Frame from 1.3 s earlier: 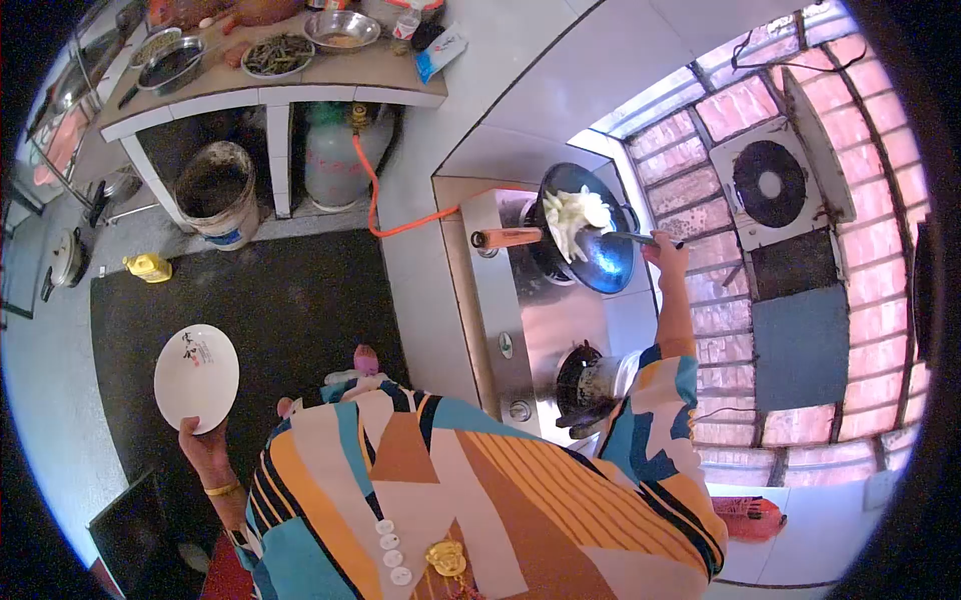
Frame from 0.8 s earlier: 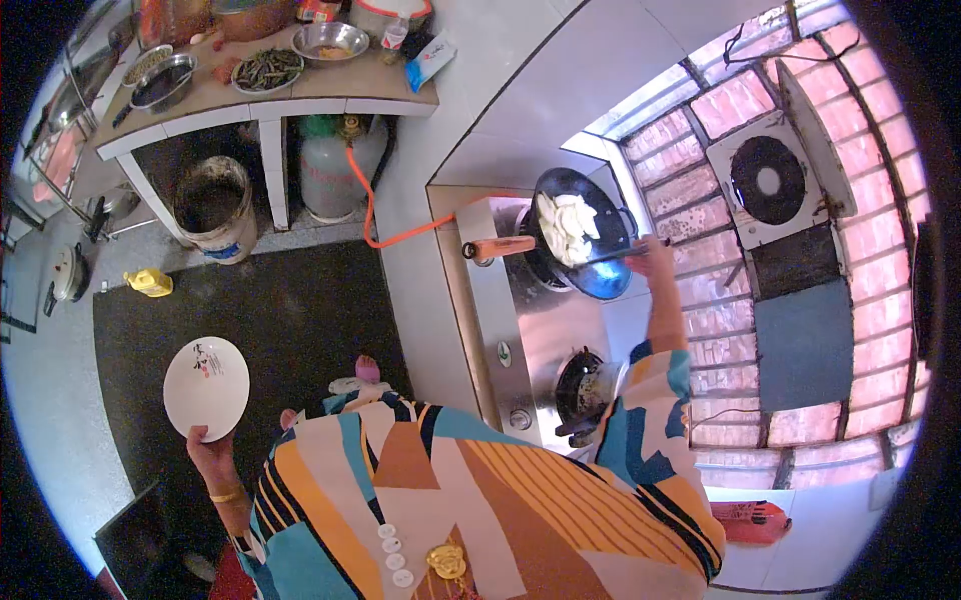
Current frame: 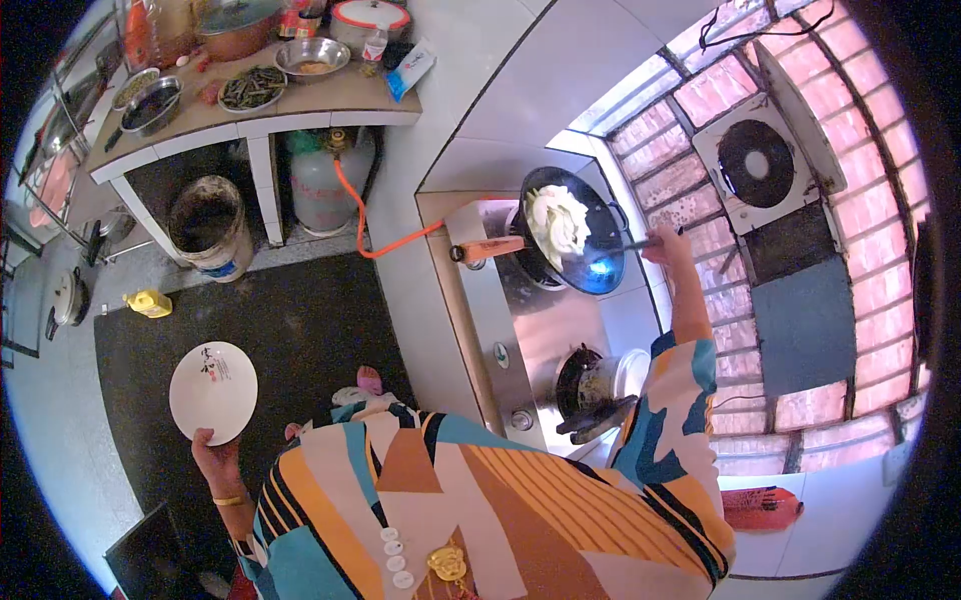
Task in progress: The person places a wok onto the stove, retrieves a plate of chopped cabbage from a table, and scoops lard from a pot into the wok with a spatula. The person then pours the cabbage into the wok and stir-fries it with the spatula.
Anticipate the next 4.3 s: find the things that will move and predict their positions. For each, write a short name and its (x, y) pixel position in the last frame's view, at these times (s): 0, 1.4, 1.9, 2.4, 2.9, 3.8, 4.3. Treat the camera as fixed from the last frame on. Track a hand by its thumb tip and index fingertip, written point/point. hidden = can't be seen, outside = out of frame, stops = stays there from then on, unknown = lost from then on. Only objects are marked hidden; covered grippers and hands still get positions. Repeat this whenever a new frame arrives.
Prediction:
metal spatula: (622, 249) (629, 248) (612, 250) (629, 261) (614, 217) (573, 249) (632, 265)
right hand: (656, 228)/(649, 233) (648, 227)/(650, 235) (637, 253)/(634, 250) (658, 259)/(655, 255) (635, 232)/(635, 221) (582, 274)/(580, 266) (660, 249)/(657, 261)

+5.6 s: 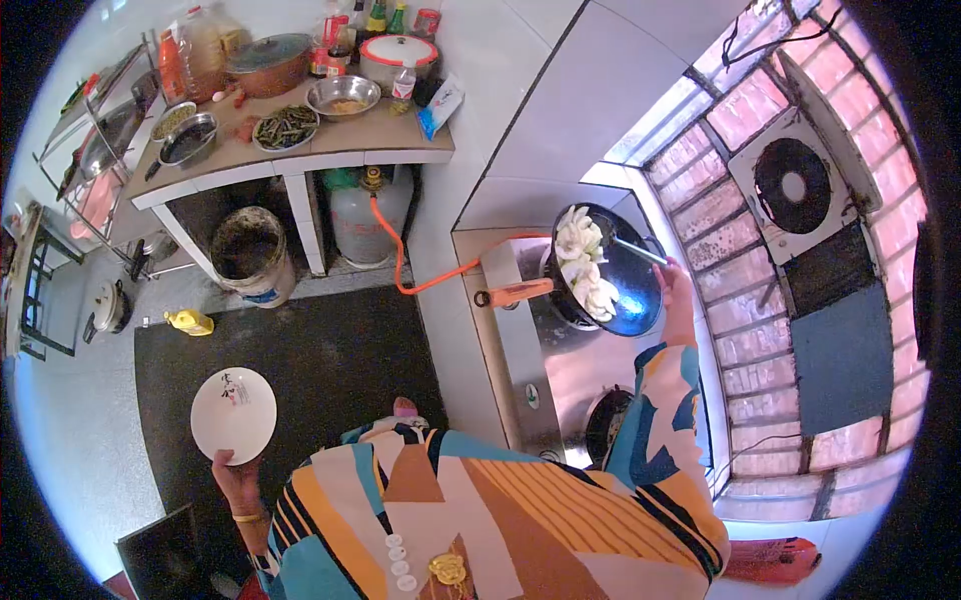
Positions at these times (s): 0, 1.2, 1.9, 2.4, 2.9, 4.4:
white dish with printed calligraphy: (234, 415) (224, 432) (225, 429) (239, 405) (235, 413) (241, 398)
metal spatula: (634, 247) (616, 296) (611, 301) (593, 306) (670, 275) (640, 292)
chopped white cabbage: (583, 261) (586, 285) (592, 280) (608, 288) (604, 284) (592, 263)
left hand: (228, 453)/(228, 429) (218, 465)/(219, 442) (220, 463)/(219, 437) (226, 440)/(228, 413) (225, 447)/(228, 423) (233, 435)/(231, 408)
right hand: (668, 267)/(666, 259) (625, 313)/(621, 302) (611, 326)/(610, 316) (589, 350)/(586, 333) (676, 288)/(683, 298) (675, 293)/(665, 292)

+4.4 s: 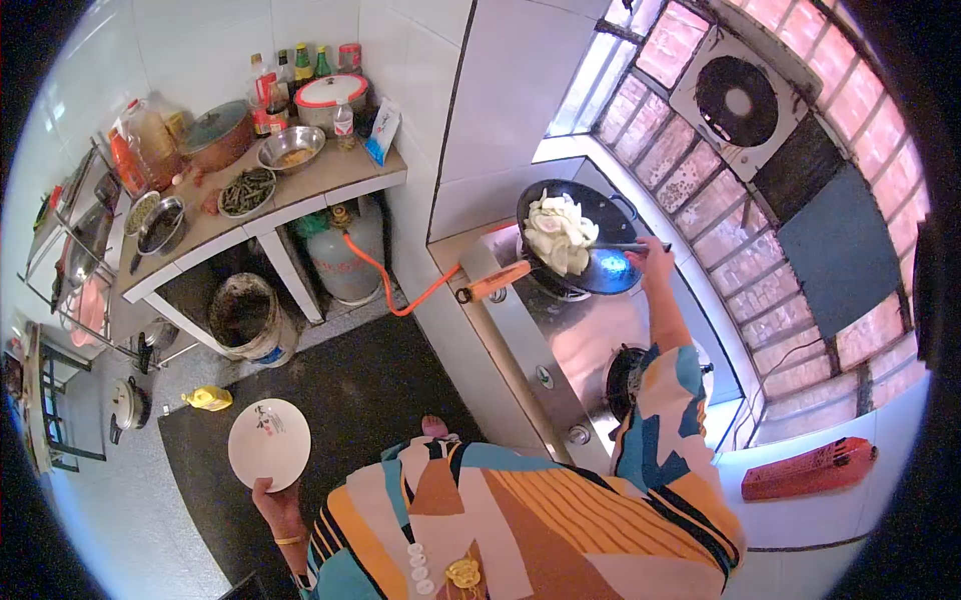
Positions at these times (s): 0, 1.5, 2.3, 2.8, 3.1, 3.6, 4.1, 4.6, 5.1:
white dish with printed calligraphy: (269, 446) (281, 430) (271, 449) (268, 455) (261, 466) (256, 476) (258, 477) (252, 474) (249, 457)
metal spatula: (613, 246) (622, 228) (614, 241) (611, 237) (602, 238) (595, 239) (587, 239) (604, 247) (590, 266)
left hand: (269, 481)/(263, 459) (274, 465)/(271, 441) (269, 485)/(263, 462) (267, 491)/(264, 469) (259, 500)/(259, 479) (260, 508)/(248, 486) (261, 510)/(259, 489) (252, 506)/(248, 484) (246, 492)/(245, 470)
right hand: (646, 236)/(637, 239) (651, 217)/(644, 219) (656, 224)/(648, 229) (650, 227)/(641, 231) (619, 230)/(619, 236) (547, 260)/(551, 261) (584, 273)/(578, 266) (612, 265)/(605, 251) (589, 309)/(579, 300)

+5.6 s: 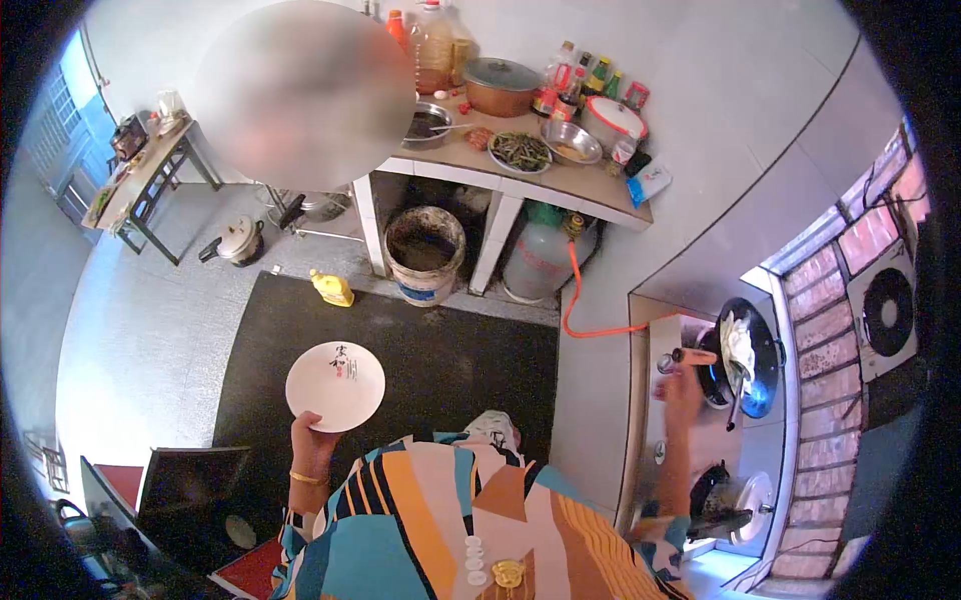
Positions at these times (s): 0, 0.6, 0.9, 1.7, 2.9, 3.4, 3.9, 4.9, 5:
white dish with printed calligraphy: (335, 385) (299, 354) (311, 299) (230, 288) (77, 315) (50, 295) (47, 268) (44, 262) (43, 261)
bowl of green beans: (520, 151) (520, 151) (519, 152) (389, 194) (130, 199) (113, 189) (123, 185) stops
left hand: (317, 418)/(323, 394) (298, 387)/(294, 371) (312, 325)/(303, 318) (227, 311)/(231, 303) (76, 320)/(77, 324) (47, 300)/(50, 304) (43, 272)/(46, 275) (38, 271)/(43, 268) (37, 271)/(42, 267)
right hand: (673, 376)/(671, 371) (535, 177)/(528, 183) (532, 171)/(525, 176) (423, 205)/(422, 198) (139, 193)/(139, 193) (115, 193)/(117, 191) (124, 197)/(125, 196) (111, 217)/(112, 217) (107, 237)/(109, 236)

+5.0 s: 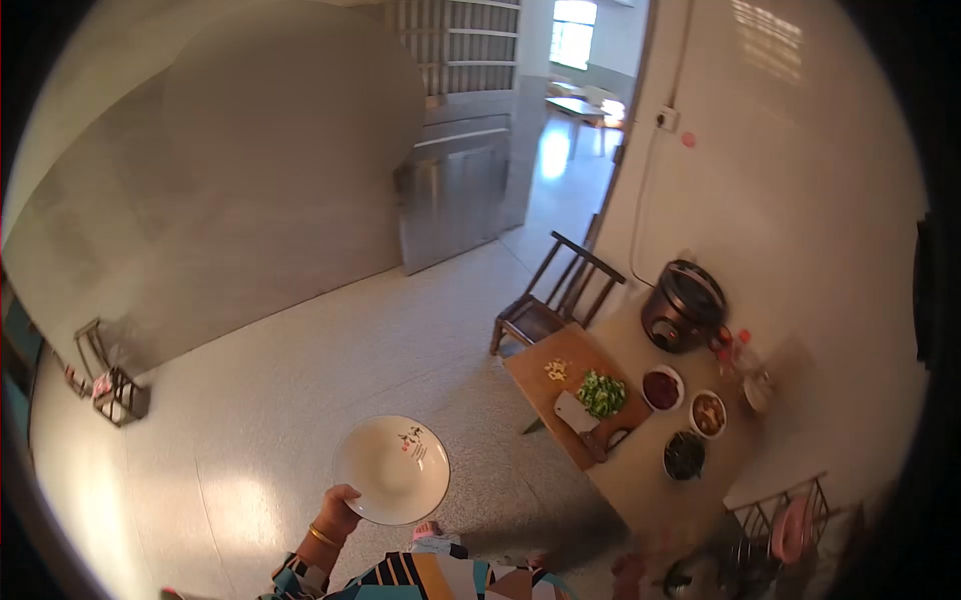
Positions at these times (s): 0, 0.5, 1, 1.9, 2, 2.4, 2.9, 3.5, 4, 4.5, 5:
white dish with printed calligraphy: (390, 469) (467, 531) outside hidden hidden hidden hidden hidden hidden hidden hidden
left hand: (354, 494)/(372, 474) (412, 535)/(440, 522) outside unknown
right hand: (631, 556)/(630, 552) outside outside unknown

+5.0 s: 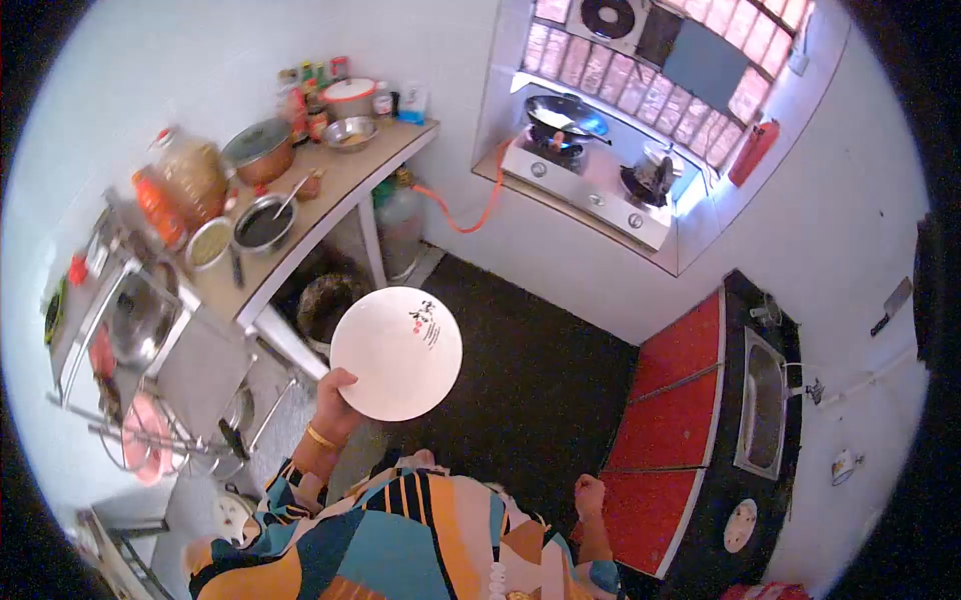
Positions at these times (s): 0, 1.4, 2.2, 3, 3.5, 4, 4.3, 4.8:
white dish with printed calligraphy: (396, 354) (456, 194) (464, 180) (447, 191) (451, 197) stops
chopped white cabbage: (560, 120) (568, 76) (563, 76) (547, 77) (553, 84) (558, 84) (553, 78) (554, 77)
left hand: (349, 377)/(370, 351) (457, 205)/(443, 206) (472, 189)/(454, 191) (458, 202)/(440, 205) (459, 208)/(442, 211) stops
right hand: (581, 483)/(579, 487) (589, 115)/(588, 111) (592, 87)/(590, 89) (593, 92)/(590, 98) (580, 94)/(579, 99) (594, 92)/(595, 98) (594, 86)/(593, 89) (597, 89)/(597, 97)

